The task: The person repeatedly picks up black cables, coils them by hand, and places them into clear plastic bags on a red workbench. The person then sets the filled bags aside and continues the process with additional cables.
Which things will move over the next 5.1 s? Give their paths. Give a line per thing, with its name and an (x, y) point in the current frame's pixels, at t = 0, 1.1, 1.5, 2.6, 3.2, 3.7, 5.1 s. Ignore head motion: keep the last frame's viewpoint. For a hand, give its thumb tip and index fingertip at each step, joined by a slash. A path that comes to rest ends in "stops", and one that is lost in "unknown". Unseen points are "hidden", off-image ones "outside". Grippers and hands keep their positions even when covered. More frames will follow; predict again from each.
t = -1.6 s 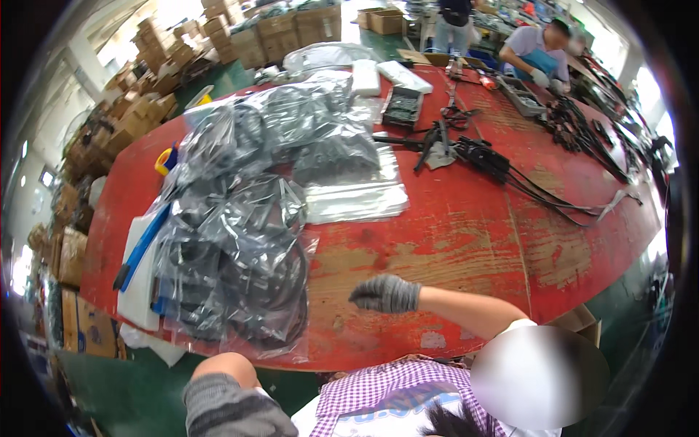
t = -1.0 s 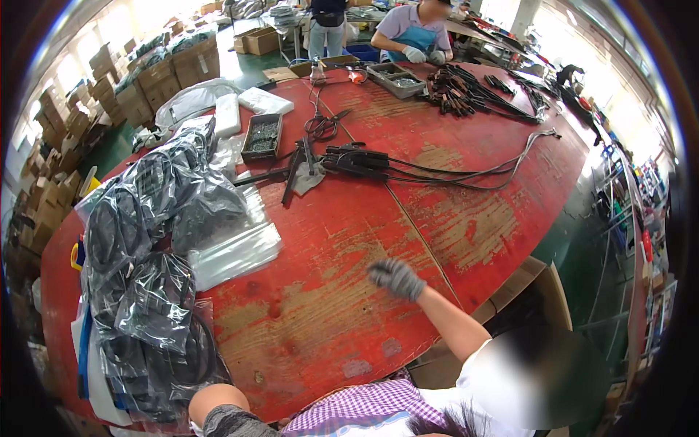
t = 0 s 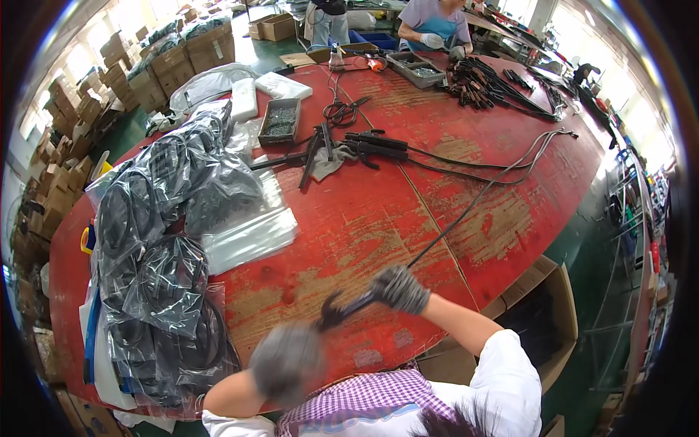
black cable with electrode clamp: (391, 286) (261, 303) (185, 298) (304, 314) (303, 321) (307, 339) (309, 342)
black chipping hammer brush: (328, 141) (328, 141) (328, 141) (328, 141) (328, 141) (328, 141) (312, 350)
left hand: (327, 355)/(328, 341) (228, 265)/(240, 283) (109, 273)/(118, 298) (355, 357)/(338, 351) (287, 315)/(251, 298) (303, 342)/(276, 317) (301, 349)/(277, 328)
right hand: (376, 294)/(376, 289) (278, 289)/(285, 271) (404, 240)/(413, 235) (337, 269)/(333, 282) (335, 293)/(322, 278) (336, 320)/(322, 302) (319, 363)/(323, 338)

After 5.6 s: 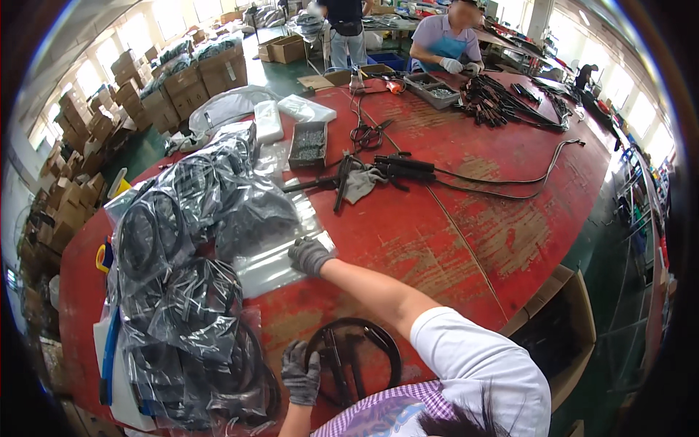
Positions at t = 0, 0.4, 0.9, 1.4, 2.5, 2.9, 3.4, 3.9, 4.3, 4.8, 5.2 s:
black cable with electrode clamp: (352, 363) (352, 363) (352, 363) (352, 363) (352, 363) (352, 363) (352, 363) (352, 363) (352, 363) (324, 393) (285, 378)
black chipping hammer brush: (355, 367) (355, 367) (355, 367) (355, 367) (355, 367) (355, 367) (355, 367) (355, 367) (355, 367) (327, 380) (286, 396)
clear plastic bag: (280, 262) (278, 263) (278, 263) (293, 264) (287, 273) (291, 272) (293, 272) (308, 278) (352, 321) (329, 396) (278, 370)
left hand: (318, 357)/(305, 346) (306, 348)/(305, 343) (302, 355)/(300, 349) (293, 291)/(295, 291) (296, 284)/(296, 278) (309, 299)/(306, 294) (297, 295)/(298, 286) (286, 315)/(283, 302) (309, 369)/(309, 349) (290, 430)/(290, 422) (177, 341)/(177, 333)
right hand: (291, 264)/(293, 257) (291, 270)/(293, 261) (288, 264)/(293, 258) (302, 273)/(310, 267) (300, 267)/(308, 261) (312, 264)/(319, 261) (315, 271)/(319, 263) (362, 278)/(354, 263) (405, 367)/(389, 357) (412, 372)/(386, 377) (334, 338)/(300, 324)

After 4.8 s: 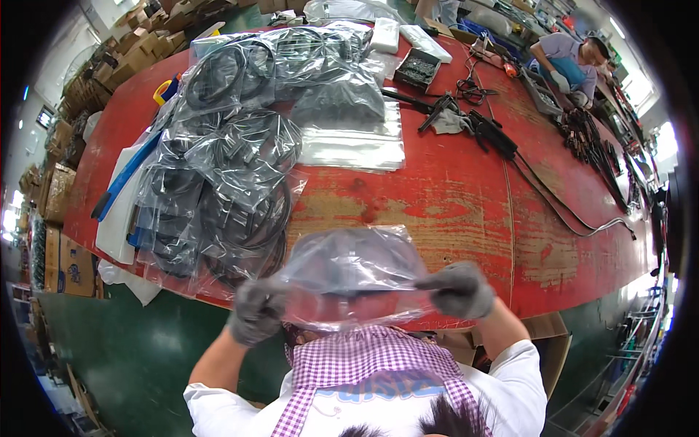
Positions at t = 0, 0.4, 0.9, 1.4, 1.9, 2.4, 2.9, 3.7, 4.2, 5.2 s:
black cable with electrode clamp: (352, 268) (338, 219) (253, 139) (261, 137) stops
black cable with electrode clamp: (513, 160) (513, 160) (513, 160) (519, 175) (537, 202) (346, 132) (362, 248) (385, 192) (390, 234) (363, 266)
black chipping hammer brush: (358, 254) (341, 232) hidden hidden hidden hidden hidden hidden hidden hidden
clear plastic bag: (352, 275) (333, 210) (248, 141) (258, 141) stops
left hand: (284, 298)/(290, 289) (234, 145)/(238, 139) (227, 155)/(215, 133) (229, 188)/(225, 179) (483, 196)/(486, 183) (190, 158)/(206, 163) (257, 172)/(261, 199) (394, 140)/(399, 166) (427, 290)/(413, 277) (351, 267)/(339, 234)
right hand: (435, 299)/(416, 285) (427, 190)/(408, 155) (346, 229)/(339, 222) (509, 180)/(517, 175) (488, 191)/(494, 186) (491, 232)/(495, 235) (444, 209)/(450, 208) (442, 172)/(424, 177) (447, 210)/(428, 210) (401, 238)/(411, 221)

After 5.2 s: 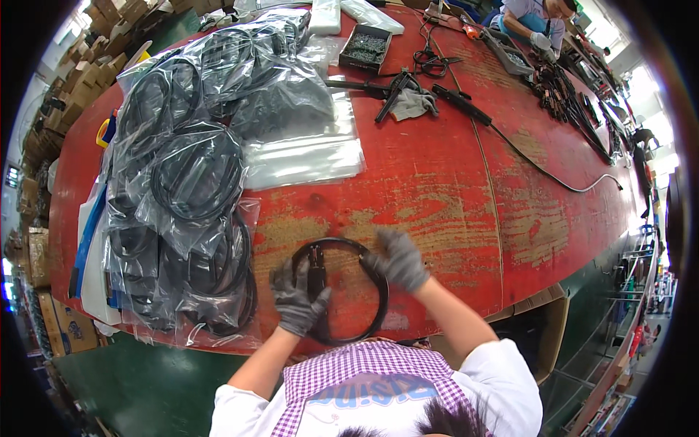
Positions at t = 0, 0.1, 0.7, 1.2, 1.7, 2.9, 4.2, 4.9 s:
black chipping hammer brush: (390, 98) (390, 98) (357, 221) (348, 301) stops
clear plastic bag: (303, 155) (303, 155) (303, 155) (303, 155) (303, 155) (314, 180) (321, 189) (325, 288)
left hand: (325, 290)/(304, 261) (328, 292)/(307, 262) (331, 296)/(306, 263) (336, 296)/(318, 262) (323, 274)/(313, 257) (300, 224)/(298, 218) (293, 215)/(293, 210) (284, 333)/(285, 323)
right hand: (372, 250)/(381, 228) (376, 184)/(387, 179) (376, 255)/(382, 264) (343, 220)/(349, 220) (316, 152)/(324, 147) (341, 212)/(342, 202) (382, 196)/(382, 190) (374, 337)/(357, 329)

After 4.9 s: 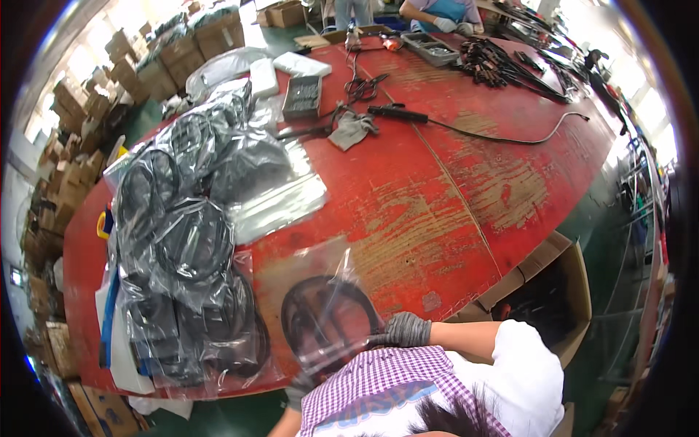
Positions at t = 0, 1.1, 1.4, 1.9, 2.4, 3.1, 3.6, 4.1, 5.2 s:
black cable with electrode clamp: (330, 323) (170, 264) (170, 260) (165, 262) stops
black cable with electrode clamp: (429, 120) (429, 120) (429, 120) (435, 125) (441, 177) (228, 226) (326, 316) (313, 282) (332, 283)
clear plastic bag: (322, 311) (159, 271) (168, 266) stops
left hand: (304, 366)/(303, 357) (82, 290)/(75, 280) (171, 296)/(152, 282) (150, 320)/(144, 317) (294, 230)/(292, 221) (145, 299)/(156, 300) (234, 289)/(259, 297) (303, 268)/(309, 256) (347, 292)/(329, 270)
right hand: (384, 344)/(365, 341) (236, 426)/(215, 428) (319, 276)/(312, 267) (412, 130)/(425, 113) (418, 190)/(418, 185) (430, 214)/(436, 212) (346, 249)/(360, 238) (342, 289)/(344, 282) (358, 259)/(355, 240)

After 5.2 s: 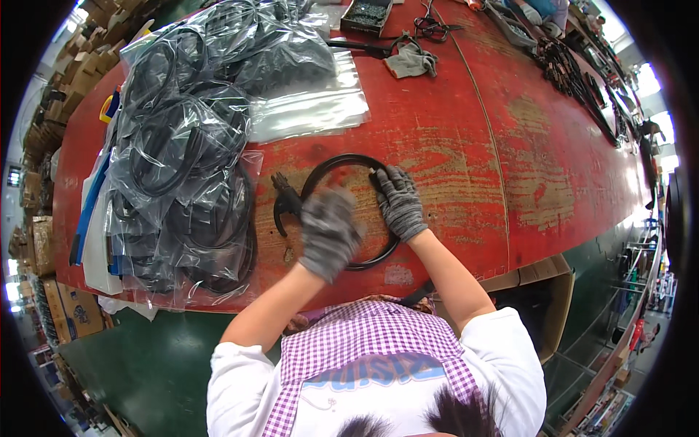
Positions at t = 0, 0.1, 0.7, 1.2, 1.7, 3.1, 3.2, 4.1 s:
black cable with electrode clamp: (345, 211) (352, 211) (348, 225) (340, 228) (343, 233) (349, 239) stops
black chipping hammer brush: (359, 46) (359, 46) (359, 46) (350, 53) (366, 164) (347, 240) stops
left hand: (359, 226)/(348, 196) (313, 199)/(284, 173) (331, 226)/(309, 199) (320, 238)/(301, 218) (325, 235)/(308, 213) (299, 139)/(295, 121) (298, 139)/(296, 122) (280, 129)/(272, 122)
right hand: (379, 194)/(383, 172) (381, 192)/(381, 172) (380, 223)/(380, 199) (336, 43)/(343, 49) (361, 192)/(358, 181) (309, 132)/(313, 123) (311, 132)/(314, 122) (321, 117)/(321, 114)

